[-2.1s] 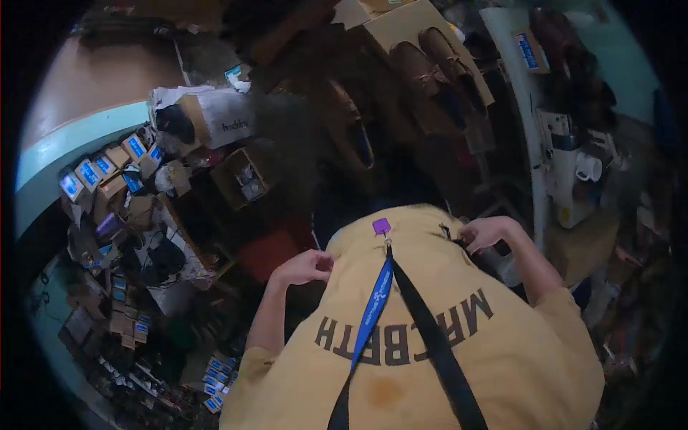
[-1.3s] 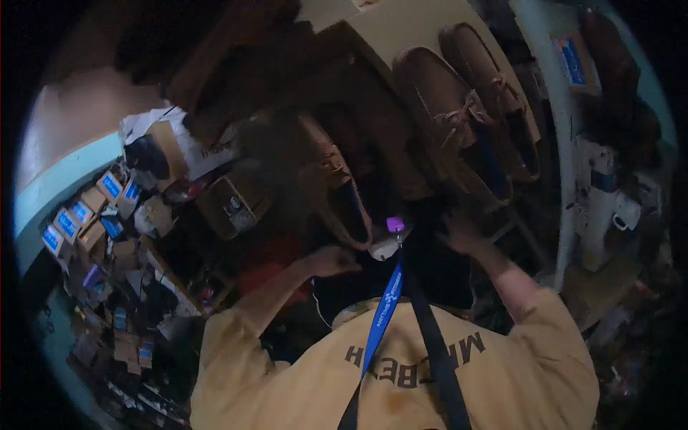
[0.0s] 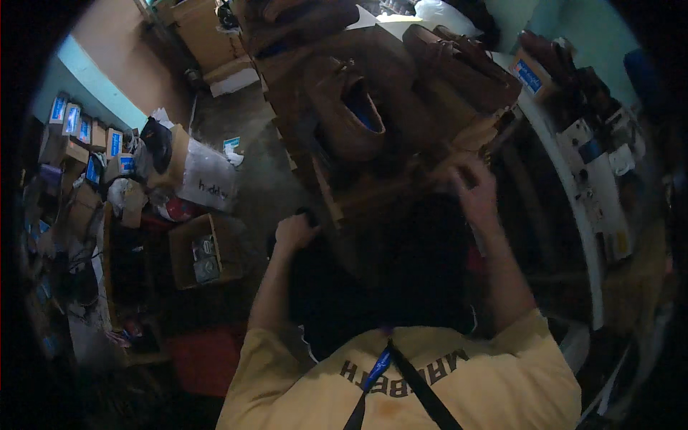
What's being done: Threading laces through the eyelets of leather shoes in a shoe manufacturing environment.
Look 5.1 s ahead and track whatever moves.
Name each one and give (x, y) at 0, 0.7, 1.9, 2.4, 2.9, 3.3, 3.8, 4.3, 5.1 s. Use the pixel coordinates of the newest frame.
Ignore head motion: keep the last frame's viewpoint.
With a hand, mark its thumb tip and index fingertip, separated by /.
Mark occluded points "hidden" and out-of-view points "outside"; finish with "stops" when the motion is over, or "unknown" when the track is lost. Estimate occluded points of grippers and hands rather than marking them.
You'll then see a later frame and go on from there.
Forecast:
brown leather boat shoe: (454, 75) (454, 75) (451, 73) (468, 56) (546, 183) (390, 262) (396, 268) (382, 289) (352, 285)
brown leather boat shoe: (482, 64) (482, 64) (472, 55) (493, 36) (577, 162) (425, 236) (428, 248) (419, 270) (403, 254)
left hand: (323, 227)/(304, 226) (324, 215)/(315, 214) (324, 214)/(314, 214) (322, 215)/(312, 215) (317, 207)/(309, 201) (379, 263)/(374, 243) (400, 280)/(375, 241) (397, 311)/(362, 277) (339, 298)/(321, 274)
right hand: (448, 173)/(452, 157) (418, 118)/(428, 103) (482, 72)/(497, 68) (501, 56)/(505, 43) (580, 194)/(582, 177) (425, 279)/(433, 261) (422, 286)/(436, 264) (418, 318)/(417, 291) (420, 294)/(417, 277)

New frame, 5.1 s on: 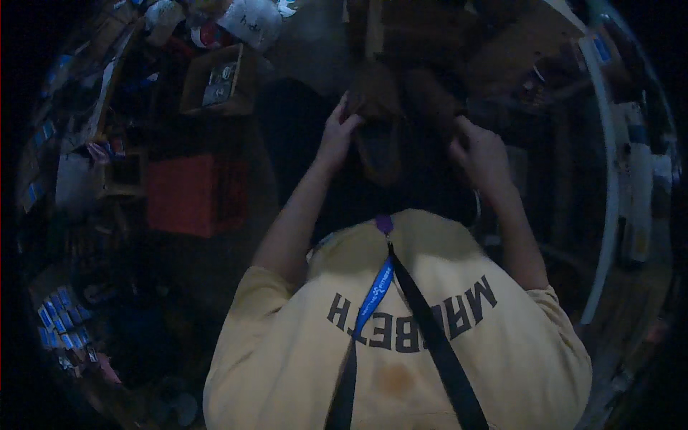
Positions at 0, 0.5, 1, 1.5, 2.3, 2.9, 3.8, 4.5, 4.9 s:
brown leather boat shoe: (376, 118) (356, 135) (342, 128) (321, 156) (277, 197) (256, 264) (276, 273) (265, 283) (263, 286)
brown leather boat shoe: (441, 110) (433, 143) (394, 235) stops
brown leather shoelace: (375, 103) (356, 119) (355, 115) (268, 173) (276, 188) hidden hidden (276, 273) (258, 289)
left hand: (361, 117)/(350, 93) (343, 143)/(316, 96) (348, 153)/(297, 95) (239, 186)/(237, 192) (268, 203)/(253, 173) (251, 270)/(241, 248) (264, 271)/(260, 257) (262, 289)/(241, 272) (252, 293)/(241, 277)
right hand: (453, 140)/(455, 121) (450, 196)/(446, 175) (365, 163)/(371, 104) (342, 160)/(340, 140) (303, 209)/(307, 194) (284, 239)/(281, 204) (278, 296)/(274, 266) (293, 274)/(300, 262) (321, 291)/(334, 280)

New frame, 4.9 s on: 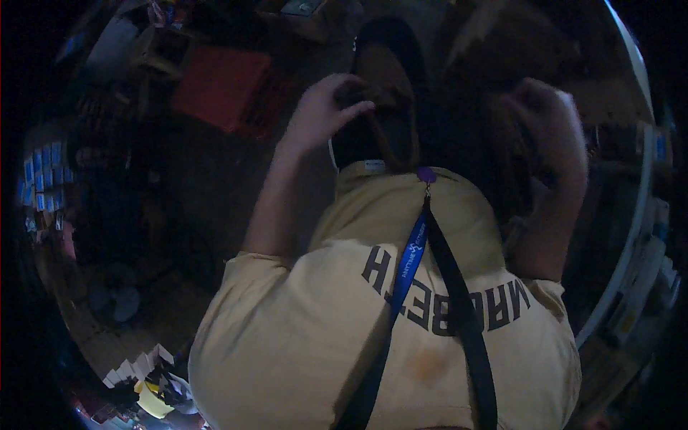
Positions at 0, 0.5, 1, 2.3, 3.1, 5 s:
brown leather boat shoe: (388, 104) (398, 102) (398, 101) (408, 106) (401, 105) (400, 108)
brown leather shoelace: (392, 95) (400, 86) (400, 80) (410, 83) (389, 79) (407, 87)
left hand: (369, 106)/(360, 85) (361, 98)/(355, 86) (376, 86)/(374, 78) (383, 87)/(388, 78) (368, 82)/(370, 64) (395, 89)/(394, 85)
right hand: (499, 106)/(506, 107) (457, 96)/(458, 57) (424, 80)/(426, 81) (438, 91)/(436, 82) (412, 85)/(414, 68) (425, 92)/(426, 87)

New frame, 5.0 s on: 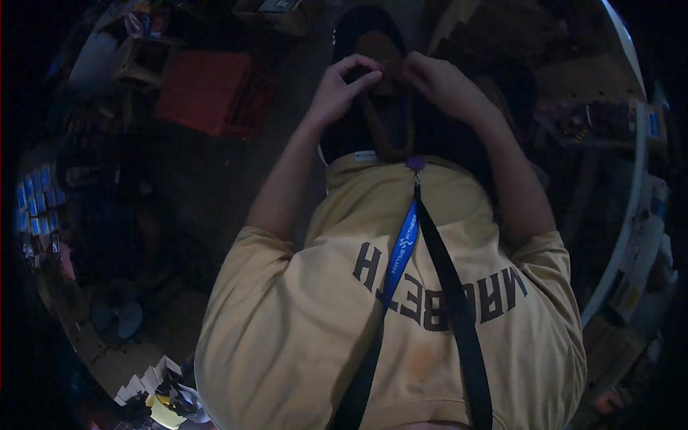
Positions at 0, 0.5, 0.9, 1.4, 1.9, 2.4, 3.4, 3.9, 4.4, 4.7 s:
brown leather shoelace: (391, 73) (395, 74) (394, 71) (394, 69) (396, 70) (405, 73) (382, 67) (381, 69) (379, 65) (374, 62)
right hand: (409, 76)/(410, 71) (429, 74)/(413, 64) (416, 73)/(407, 61) (418, 75)/(410, 65) (413, 73)/(411, 67) (432, 78)/(439, 76) (419, 32)/(412, 27) (392, 74)/(392, 70) (387, 70)/(388, 64) (384, 54)/(382, 50)

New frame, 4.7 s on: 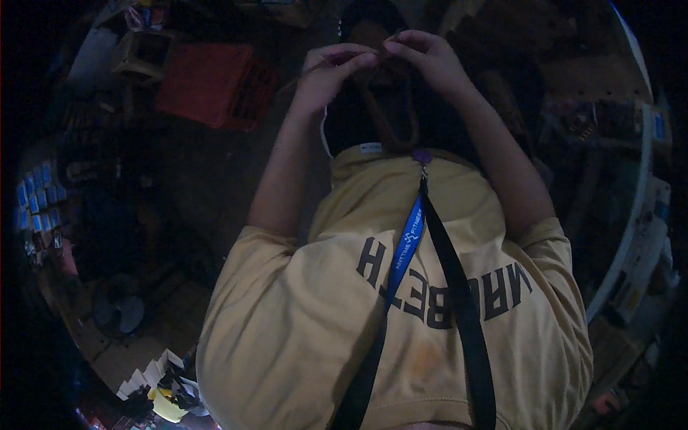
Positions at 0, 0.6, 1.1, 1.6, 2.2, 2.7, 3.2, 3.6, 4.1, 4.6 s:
brown leather shoelace: (377, 55) (369, 54) (370, 48) (372, 45) (390, 45) (391, 49) (395, 51) (391, 47) (417, 50) (394, 48)
left hand: (372, 60)/(374, 54) (364, 52)/(366, 45) (349, 28)/(350, 23) (320, 12)/outside (379, 56)/(380, 43) (381, 55)/(377, 42) (386, 58)/(387, 46) (385, 57)/(383, 48) (384, 53)/(380, 46) (392, 57)/(388, 49)
right hand: (388, 47)/(385, 43) (390, 46)/(387, 44) (386, 61)/(387, 48) (382, 58)/(387, 48) (394, 53)/(392, 48) (398, 51)/(395, 46) (402, 53)/(397, 48) (399, 56)/(396, 43) (461, 59)/(467, 53) (416, 46)/(405, 30)

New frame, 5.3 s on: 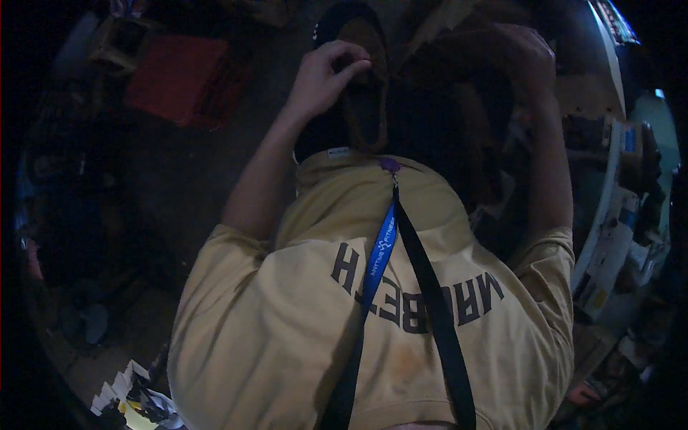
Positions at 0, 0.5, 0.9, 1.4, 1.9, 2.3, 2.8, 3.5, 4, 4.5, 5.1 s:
brown leather shoelace: (403, 54) (400, 63) (369, 61) (373, 56) (378, 55) (396, 62) (389, 62) (382, 51) (381, 47) (378, 62) (376, 61)
right hand: (497, 44)/(493, 25) (419, 21)/(413, 16) (361, 57)/(359, 51) (363, 49)/(361, 46) (368, 52)/(364, 49) outside (374, 14)/(375, 15) (368, 54)/(368, 43) (393, 53)/(403, 31) (381, 125)/(372, 117) (391, 58)/(388, 53)

